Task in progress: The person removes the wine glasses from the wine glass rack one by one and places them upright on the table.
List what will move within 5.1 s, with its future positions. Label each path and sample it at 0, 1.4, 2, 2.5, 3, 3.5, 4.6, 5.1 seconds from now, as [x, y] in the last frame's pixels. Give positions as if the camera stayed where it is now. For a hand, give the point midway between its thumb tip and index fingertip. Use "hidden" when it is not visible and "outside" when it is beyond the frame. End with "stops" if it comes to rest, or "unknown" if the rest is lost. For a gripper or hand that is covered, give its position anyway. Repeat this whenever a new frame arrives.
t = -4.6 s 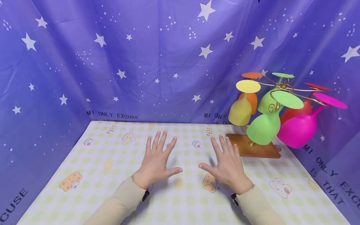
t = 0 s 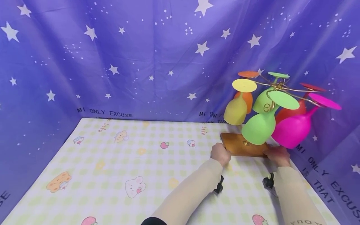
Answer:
gold wine glass rack with wooden base: [259, 122] [259, 122] [257, 122] [257, 122] [254, 122] [254, 122] [250, 122] [247, 121]
red plastic wine glass: [292, 109] [292, 109] [291, 109] [291, 109] [288, 109] [287, 109] [284, 109] [281, 109]
left hand: [234, 154] [233, 151] [232, 151] [232, 150] [230, 150] [229, 151] [226, 151] [224, 151]

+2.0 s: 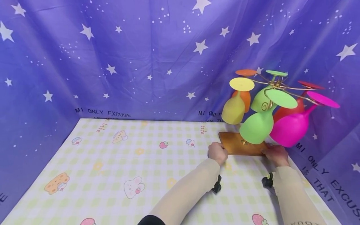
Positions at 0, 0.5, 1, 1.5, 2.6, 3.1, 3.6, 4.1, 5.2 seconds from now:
gold wine glass rack with wooden base: [256, 121] [256, 121] [254, 120] [254, 121] [249, 120] [247, 120] [244, 120] [242, 120] [237, 120]
red plastic wine glass: [290, 108] [290, 107] [288, 108] [287, 108] [283, 108] [281, 108] [277, 107] [275, 107] [270, 106]
left hand: [232, 150] [231, 149] [229, 150] [229, 150] [225, 150] [223, 150] [220, 150] [219, 151] [214, 151]
right hand: [271, 151] [271, 152] [269, 151] [269, 152] [266, 152] [264, 151] [260, 151] [258, 151] [254, 151]

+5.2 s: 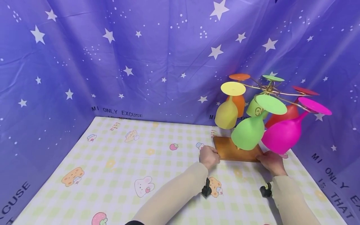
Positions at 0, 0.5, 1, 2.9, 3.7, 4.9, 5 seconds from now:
gold wine glass rack with wooden base: [249, 126] [247, 125] [246, 125] [240, 125] [237, 125] [232, 125] [232, 125]
red plastic wine glass: [285, 114] [282, 113] [281, 113] [274, 112] [270, 112] [265, 113] [265, 113]
left hand: [224, 156] [222, 156] [221, 155] [214, 155] [210, 155] [207, 155] [207, 155]
right hand: [266, 159] [264, 158] [263, 158] [256, 157] [252, 158] [248, 156] [248, 156]

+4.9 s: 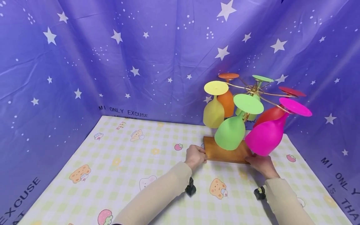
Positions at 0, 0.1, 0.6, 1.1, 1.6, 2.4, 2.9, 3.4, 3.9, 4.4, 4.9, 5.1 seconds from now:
gold wine glass rack with wooden base: [238, 126] [238, 126] [237, 126] [238, 126] [238, 126] [236, 126] [234, 126] [232, 126] [230, 126] [229, 126] stops
red plastic wine glass: [272, 115] [272, 115] [272, 115] [272, 115] [272, 115] [270, 115] [268, 115] [266, 116] [264, 116] [263, 115] stops
left hand: [211, 156] [211, 156] [211, 156] [211, 156] [211, 156] [210, 156] [208, 156] [207, 157] [205, 156] [203, 156] stops
right hand: [254, 159] [254, 159] [254, 159] [254, 159] [254, 159] [253, 159] [250, 160] [249, 159] [247, 158] [246, 158] stops

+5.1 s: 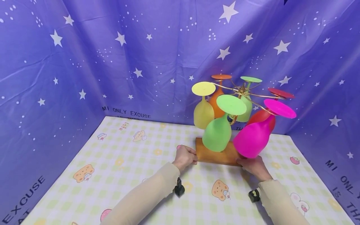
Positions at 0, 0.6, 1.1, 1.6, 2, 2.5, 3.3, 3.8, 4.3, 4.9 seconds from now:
gold wine glass rack with wooden base: [228, 127] [225, 127] [224, 127] [221, 127] [219, 127] [215, 126] [213, 126] [209, 126] [206, 125] [203, 125]
red plastic wine glass: [263, 116] [261, 116] [259, 117] [257, 117] [254, 117] [251, 116] [249, 118] [245, 118] [241, 118] [239, 119]
left hand: [202, 157] [200, 157] [198, 157] [196, 157] [194, 157] [192, 157] [190, 156] [186, 156] [183, 156] [180, 156]
right hand: [245, 159] [243, 159] [241, 159] [239, 159] [236, 159] [233, 158] [232, 159] [228, 158] [224, 157] [222, 158]

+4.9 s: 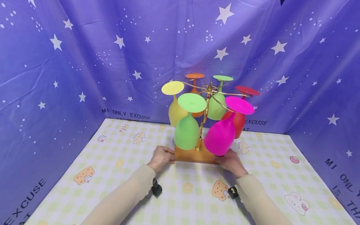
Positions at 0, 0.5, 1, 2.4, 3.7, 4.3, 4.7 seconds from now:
red plastic wine glass: [237, 119] [235, 119] [233, 119] [230, 120] stops
right hand: [222, 158] [220, 157] [218, 158] [216, 160] [216, 161] [224, 151] [226, 146]

